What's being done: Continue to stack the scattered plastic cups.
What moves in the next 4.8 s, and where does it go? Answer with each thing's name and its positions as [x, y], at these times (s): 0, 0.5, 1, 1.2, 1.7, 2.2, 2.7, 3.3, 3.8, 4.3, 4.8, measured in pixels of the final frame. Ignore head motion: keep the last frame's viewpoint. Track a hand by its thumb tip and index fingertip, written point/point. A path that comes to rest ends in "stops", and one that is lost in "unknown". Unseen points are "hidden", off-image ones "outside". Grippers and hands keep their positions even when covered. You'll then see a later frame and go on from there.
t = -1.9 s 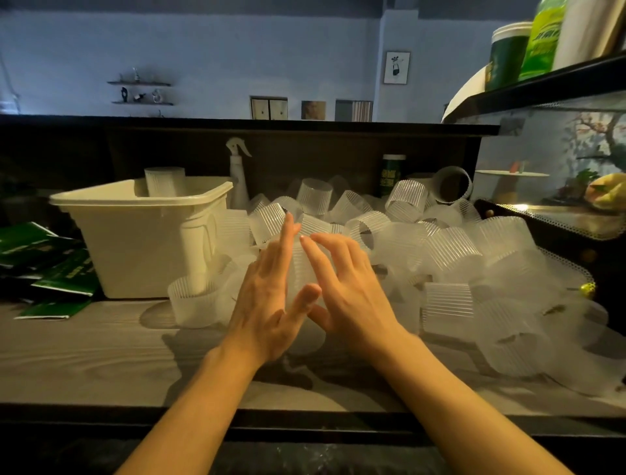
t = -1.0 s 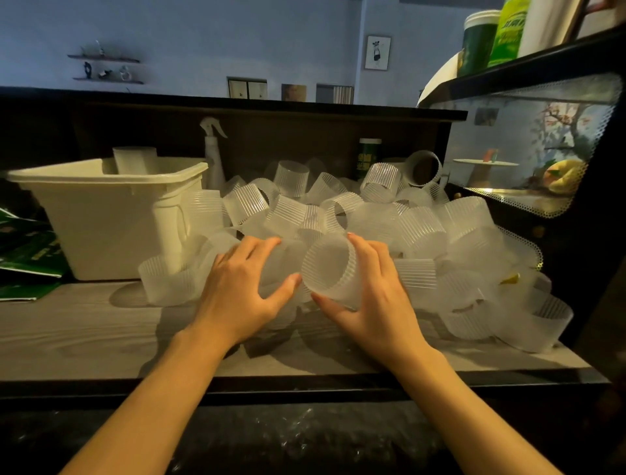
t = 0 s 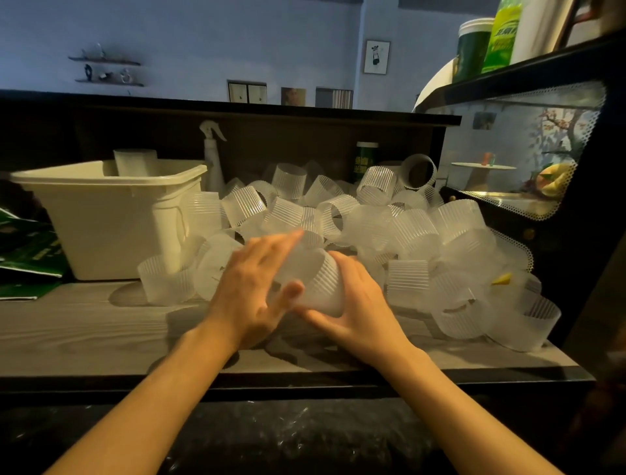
stack of clear ribbed plastic cups: [317, 282] [317, 281] [317, 282] [314, 285] [318, 288] [329, 274] [322, 279] [315, 289] [355, 298] [440, 292] [416, 297]
clear ribbed plastic cup: [215, 264] [225, 258] [245, 258] [263, 253] [299, 256] hidden hidden hidden hidden hidden hidden
clear ribbed plastic cup: [165, 279] [165, 279] [165, 279] [165, 279] [165, 279] [165, 279] [162, 283] [277, 269] [340, 268] hidden hidden
left hand: [305, 273]/[300, 231] [246, 264]/[214, 244] [238, 244]/[230, 227] [266, 244]/[240, 232] [302, 265]/[284, 242] [303, 276]/[312, 244] [203, 269]/[134, 248] [278, 275]/[261, 236] [342, 279]/[325, 230] [374, 262]/[357, 231] [374, 236]/[372, 192]
right hand: [296, 309]/[320, 249] [299, 309]/[324, 252] [299, 309]/[322, 251] [296, 313]/[318, 252] [295, 308]/[321, 258] [308, 288]/[328, 257] [305, 303]/[331, 255] [293, 321]/[313, 256] [330, 327]/[354, 259] [409, 319]/[449, 270] [397, 320]/[422, 275]

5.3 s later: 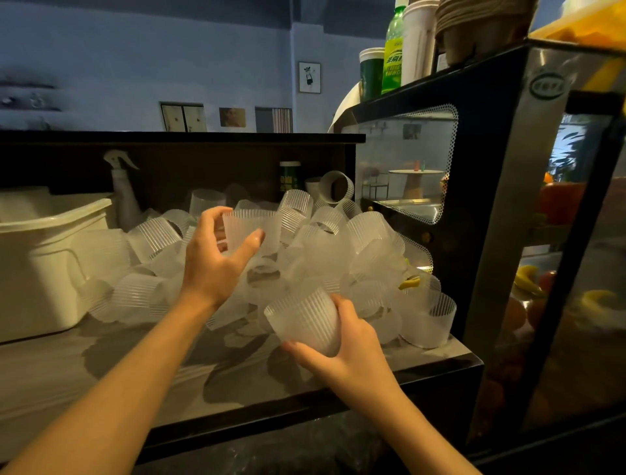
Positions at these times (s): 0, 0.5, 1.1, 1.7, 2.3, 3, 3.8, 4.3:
stack of clear ribbed plastic cups: [305, 321] [293, 325] [312, 320] [393, 338] [380, 340] [387, 341] [466, 318] [443, 319]
clear ribbed plastic cup: [252, 232] [264, 276] hidden hidden hidden hidden hidden hidden
clear ribbed plastic cup: hidden hidden hidden [320, 245] [319, 251] [379, 294] hidden hidden
clear ribbed plastic cup: hidden hidden hidden hidden hidden hidden [364, 230] [362, 216]
left hand: [260, 231]/[235, 209] [255, 280]/[258, 250] [262, 265]/[270, 254] [344, 250]/[304, 224] [331, 251]/[294, 211] [386, 314]/[376, 246] [394, 217]/[352, 211] [377, 201]/[339, 193]
right hand: [282, 345]/[317, 292] [271, 349]/[306, 291] [287, 346]/[323, 301] [368, 358]/[399, 310] [352, 358]/[386, 309] [354, 377]/[387, 308] [437, 342]/[467, 284] [413, 343]/[446, 289]

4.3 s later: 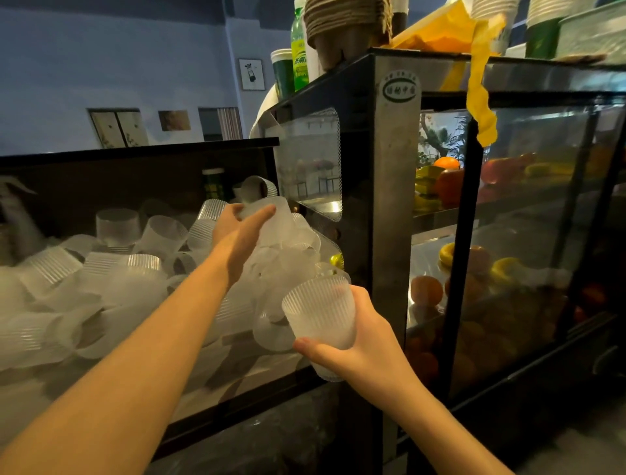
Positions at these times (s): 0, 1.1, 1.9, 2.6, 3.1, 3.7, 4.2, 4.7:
stack of clear ribbed plastic cups: [321, 316] [323, 315] [350, 328] [292, 332] [340, 328] [355, 338] [336, 343] [313, 339]
clear ribbed plastic cup: hidden hidden [273, 251] [250, 299] hidden hidden hidden hidden
clear ribbed plastic cup: [276, 329] [276, 329] [276, 329] [276, 329] [276, 329] [288, 325] [250, 302] hidden
left hand: [276, 206]/[245, 201] [280, 265]/[293, 238] [293, 258]/[264, 232] [256, 264]/[273, 252] [250, 260]/[253, 245] [299, 308]/[269, 282] [256, 299]/[248, 277] [272, 327]/[279, 278]
right hand: [291, 344]/[325, 287] [296, 337]/[327, 282] [326, 355]/[353, 298] [268, 373]/[295, 303] [312, 363]/[347, 294] [330, 370]/[363, 307] [311, 376]/[346, 318] [285, 384]/[322, 320]

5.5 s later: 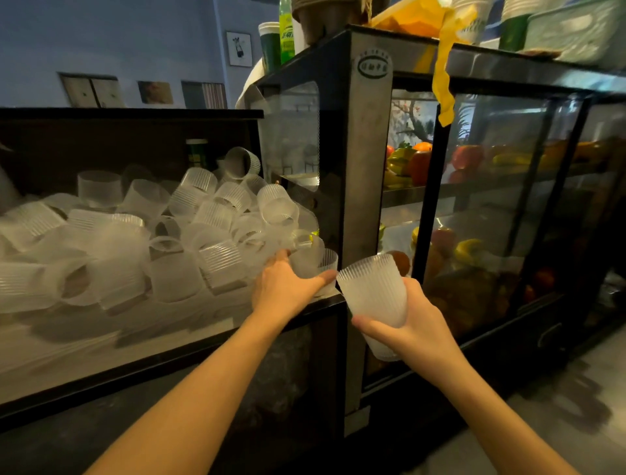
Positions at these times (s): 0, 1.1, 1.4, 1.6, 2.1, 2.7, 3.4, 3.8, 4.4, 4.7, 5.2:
stack of clear ribbed plastic cups: [375, 298] [283, 283] [280, 262] [286, 247] [284, 250] [265, 255] [238, 250] [250, 253] [249, 252] [246, 253] [217, 255]
clear ribbed plastic cup: [316, 268] [247, 255] hidden hidden hidden hidden hidden hidden hidden hidden hidden
clear ribbed plastic cup: [221, 264] [221, 264] [221, 264] [217, 260] [209, 252] [176, 222] hidden hidden hidden hidden hidden
clear ribbed plastic cup: hidden hidden hidden hidden hidden hidden hidden [174, 274] [177, 266] [160, 235] [126, 228]
left hand: [336, 270]/[291, 252] [235, 254]/[235, 224] [236, 252]/[258, 222] [231, 234]/[216, 213] [240, 273]/[224, 238] [165, 215]/[168, 214] [197, 234]/[209, 210] [198, 253]/[171, 232] [200, 261]/[169, 225] [187, 239]/[144, 218] [115, 218]/[116, 204]
right hand: [351, 319]/[383, 279] [266, 322]/[292, 263] [259, 303]/[287, 245] [267, 276]/[295, 235] [261, 265]/[294, 236] [244, 269]/[274, 238] [216, 273]/[248, 238] [231, 262]/[260, 236] [230, 265]/[259, 237] [222, 269]/[255, 240] [203, 286]/[233, 237]

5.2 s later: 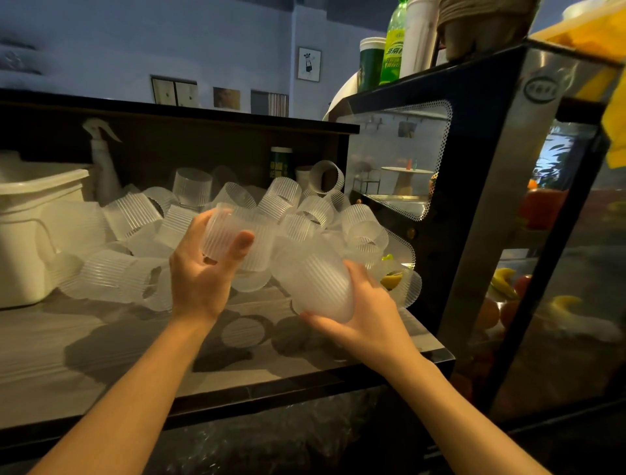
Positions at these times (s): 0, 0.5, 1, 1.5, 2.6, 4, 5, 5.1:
stack of clear ribbed plastic cups: [318, 280] [267, 295] [285, 272] [273, 278] [270, 285] [288, 267] [267, 291] [274, 294]
clear ribbed plastic cup: [240, 240] [227, 271] hidden hidden hidden hidden hidden hidden
clear ribbed plastic cup: hidden hidden [189, 261] [198, 236] [228, 243] hidden hidden hidden
clear ribbed plastic cup: hidden hidden hidden hidden hidden [196, 272] [221, 253] [232, 253]
left hand: [241, 230]/[228, 211] [220, 255]/[233, 225] [205, 254]/[178, 224] [219, 243]/[182, 212] [219, 248]/[214, 206] [213, 295]/[197, 242] [210, 236]/[225, 193] [223, 239]/[233, 194]
right hand: [302, 315]/[335, 261] [258, 331]/[281, 264] [263, 310]/[310, 254] [258, 318]/[296, 259] [248, 319]/[292, 254] [266, 299]/[316, 248] [251, 326]/[291, 254] [252, 329]/[294, 256]

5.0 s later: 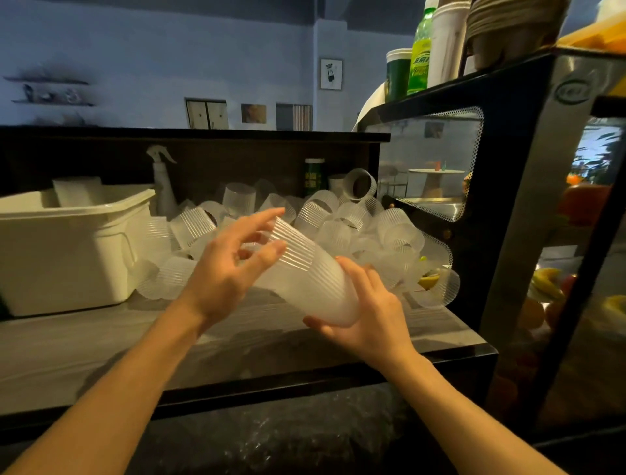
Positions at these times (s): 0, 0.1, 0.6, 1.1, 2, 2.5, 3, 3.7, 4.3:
stack of clear ribbed plastic cups: [319, 288] [325, 290] [363, 294] [451, 288] [446, 289] [380, 278] [382, 271] [354, 269] [301, 269]
clear ribbed plastic cup: [283, 255] [292, 254] [324, 257] hidden hidden hidden hidden hidden hidden
left hand: [276, 240]/[282, 204] [287, 242]/[289, 205] [326, 238]/[320, 210] [332, 245]/[323, 250] [333, 247]/[338, 249] [345, 247]/[344, 238] [320, 260]/[304, 223] [269, 237]/[226, 205] [271, 261]/[267, 228]
right hand: [307, 318]/[337, 255] [308, 321]/[340, 257] [348, 326]/[378, 263] [434, 288]/[461, 262] [438, 281]/[450, 271] [372, 302]/[395, 258] [367, 280]/[390, 253] [341, 303]/[376, 253] [292, 308]/[319, 252]

